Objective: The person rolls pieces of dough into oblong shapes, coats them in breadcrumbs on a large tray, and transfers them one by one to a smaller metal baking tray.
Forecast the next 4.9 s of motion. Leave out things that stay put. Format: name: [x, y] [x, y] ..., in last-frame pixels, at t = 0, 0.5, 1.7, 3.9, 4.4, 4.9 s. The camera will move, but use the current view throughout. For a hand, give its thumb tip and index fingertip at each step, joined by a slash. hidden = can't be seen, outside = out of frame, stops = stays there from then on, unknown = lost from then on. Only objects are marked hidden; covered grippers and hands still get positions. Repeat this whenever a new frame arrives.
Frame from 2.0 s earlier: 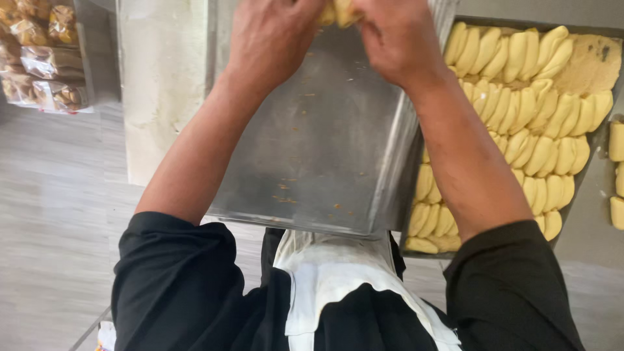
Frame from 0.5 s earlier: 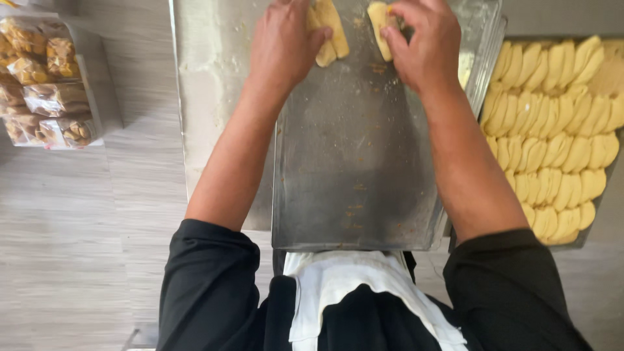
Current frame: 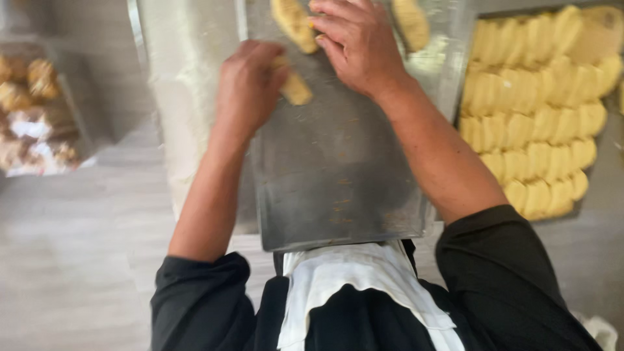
oblong dough piece: [318, 20] [378, 4] stops
oblong dough piece: [293, 84] [345, 53] [326, 103] [315, 74] [338, 75] [338, 75]
oblong dough piece: hidden hidden hidden [310, 153] [317, 138] [434, 129]
oblong dough piece: hidden hidden hidden [321, 154] [366, 129] [446, 133]
left hand: [286, 67]/[282, 44] [337, 80]/[332, 61] [489, 95]/[479, 78] [304, 116]/[300, 92] [306, 120]/[302, 111] [288, 142]/[274, 126]
right hand: [324, 39]/[317, 25] [556, 37]/[562, 34] [499, 99]/[505, 75] [326, 147]/[324, 126] [370, 127]/[370, 114] [432, 107]/[438, 97]

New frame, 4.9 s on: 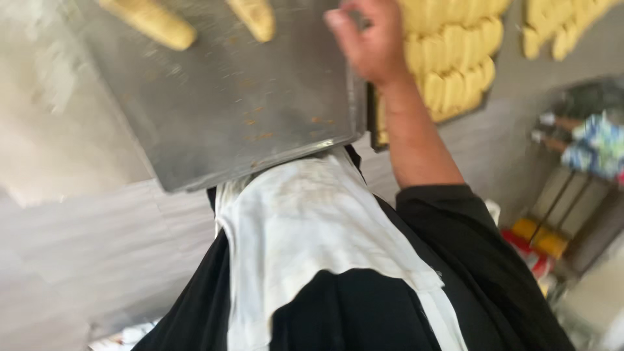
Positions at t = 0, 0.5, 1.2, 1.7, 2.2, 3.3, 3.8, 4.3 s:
oblong dough piece: hidden hidden hidden hidden hidden [268, 178] [327, 142] [316, 88]
oblong dough piece: hidden hidden hidden hidden hidden [283, 164] [337, 121] [372, 78]
oblong dough piece: hidden hidden hidden hidden hidden [320, 125] [406, 66] [406, 66]
left hand: [119, 82]/[88, 57] [96, 128]/[59, 106] outside [297, 92]/[274, 53] [340, 77]/[356, 61] [285, 129]/[272, 98] [314, 104]/[299, 70] [287, 71]/[288, 60]
right hand: [335, 25]/[340, 8] [459, 47]/[460, 40] outside outside unknown

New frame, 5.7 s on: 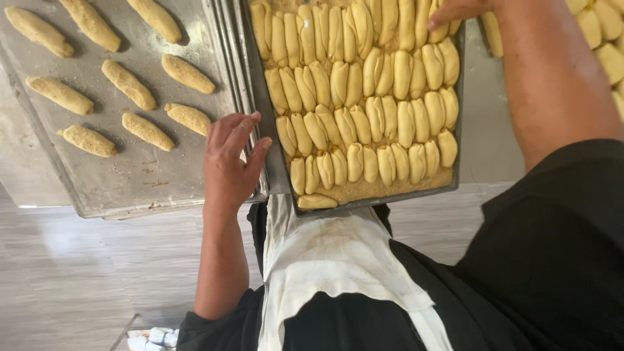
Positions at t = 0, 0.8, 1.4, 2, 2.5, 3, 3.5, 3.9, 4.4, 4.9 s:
metal baking tray: [117, 98] [117, 98] [117, 98] [117, 98] [117, 98] [117, 98] [117, 98] [206, 88] outside outside
oblong dough piece: hidden hidden [287, 142] [149, 231] [179, 204] [172, 204] [160, 200] stops
oblong dough piece: hidden hidden [312, 141] [183, 215] [215, 182] [217, 177] stops
oblong dough piece: hidden hidden [337, 134] [254, 194] [264, 166] [274, 165] [260, 173] stops
left hand: [265, 143]/[255, 120] [261, 182]/[258, 157] [315, 133]/[321, 115] [191, 211]/[177, 189] [212, 192]/[203, 176] [196, 175]/[176, 161] [172, 186]/[150, 175] [155, 168]/[161, 182] [93, 112]/[114, 133] outside
right hand: [428, 36]/[433, 3] [428, 28]/[430, 5] [336, 151]/[341, 122] [252, 191]/[246, 176] [230, 183]/[235, 162] [294, 165]/[298, 151] [328, 154]/[331, 135] [314, 152]/[318, 131] [291, 52]/[288, 50] outside

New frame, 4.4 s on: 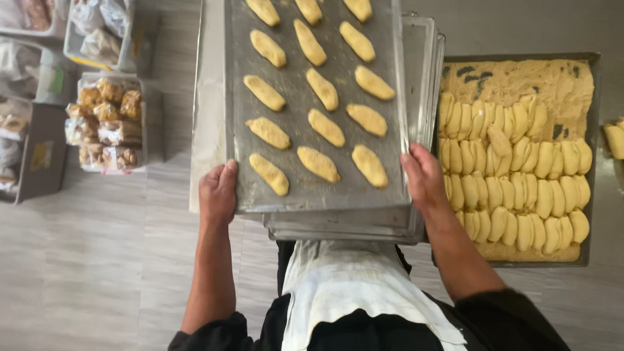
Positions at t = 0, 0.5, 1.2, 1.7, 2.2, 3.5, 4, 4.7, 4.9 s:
metal baking tray: [317, 93] outside hidden hidden hidden hidden hidden hidden hidden
metal baking tray: [356, 222] [356, 222] [358, 68] [349, 110] stops
oblong dough piece: [499, 140] [499, 140] [499, 140] [451, 115] [367, 110] [280, 3] [280, 3] [280, 3] [282, 25]
oblong dough piece: hidden hidden hidden hidden hidden [357, 4] outside outside outside
oblong dough piece: hidden hidden hidden hidden hidden [357, 49] [348, 30] [350, 42] [344, 28]
oblong dough piece: hidden hidden hidden hidden hidden hidden [335, 53] [312, 93] [312, 93]
oblong dough piece: hidden hidden hidden hidden hidden hidden [344, 49] [323, 88] [323, 88]
left hand: [233, 165]/[238, 184] outside outside [473, 98]/[484, 87] [388, 108]/[381, 92] [355, 50]/[346, 27] [344, 33]/[331, 23] [305, 70]/[303, 51] [273, 39]/[291, 19]
right hand: [404, 156]/[398, 153] outside [543, 54]/[557, 37] [498, 79]/[502, 59] [474, 99]/[474, 79] [366, 56]/[377, 28] [388, 20]/[393, 7] [341, 19]/[355, 23] [342, 42]/[355, 28]

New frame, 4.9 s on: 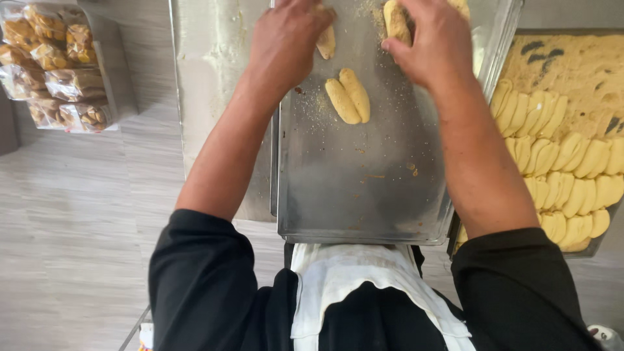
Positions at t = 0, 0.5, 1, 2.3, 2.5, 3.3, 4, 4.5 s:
oblong dough piece: [325, 37] [337, 16] [337, 16] hidden hidden hidden hidden hidden
oblong dough piece: [341, 101] [351, 104] [337, 73] [350, 70] stops
oblong dough piece: [356, 95] [365, 88] [386, 71] [405, 77] stops
oblong dough piece: hidden hidden hidden hidden hidden [404, 114] [480, 77] [480, 77]
oblong dough piece: hidden hidden hidden hidden hidden [394, 121] [405, 122] [452, 122]
oblong dough piece: hidden hidden hidden hidden hidden hidden [327, 139] [342, 161]
left hand: [302, 32]/[328, 9] [346, 88]/[338, 64] [328, 69]/[324, 51] [500, 108]/[500, 92] unknown
right hand: [388, 38]/[408, 21] [370, 103]/[375, 76] [389, 84]/[392, 63] [527, 118]/[537, 113] [531, 133]/[540, 118] [401, 123]/[412, 97] [409, 130]/[411, 108] [390, 138]/[396, 116]

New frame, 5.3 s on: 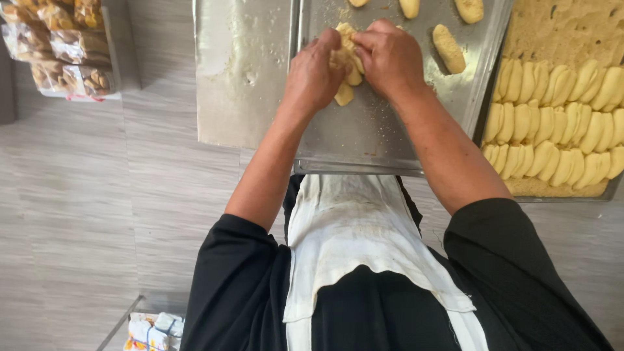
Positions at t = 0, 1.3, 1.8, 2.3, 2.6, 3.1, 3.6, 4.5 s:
oblong dough piece: [347, 47] [362, 63] [362, 63] [362, 63] [362, 63] [362, 63] hidden hidden
oblong dough piece: [342, 93] [348, 105] stops
oblong dough piece: [354, 75] [379, 109] stops
oblong dough piece: hidden hidden hidden hidden [538, 88] [439, 94] [445, 83] hidden
oblong dough piece: hidden hidden hidden hidden [486, 86] [375, 126] [357, 130] [333, 119]
oblong dough piece: hidden hidden hidden hidden [511, 99] [394, 131] [428, 119] [428, 121]
left hand: [349, 68]/[335, 46] [476, 102]/[488, 82] [568, 86]/[579, 78] [579, 65]/[581, 75] [516, 90]/[514, 68] [396, 130]/[388, 104] [362, 127]/[349, 104] unknown
right hand: [357, 50]/[354, 40] [614, 84]/outside [588, 86]/[597, 89] [592, 108]/[619, 90] [540, 107]/[558, 76] [439, 108]/[451, 84] [430, 124]/[438, 108] [401, 64]/[409, 53]

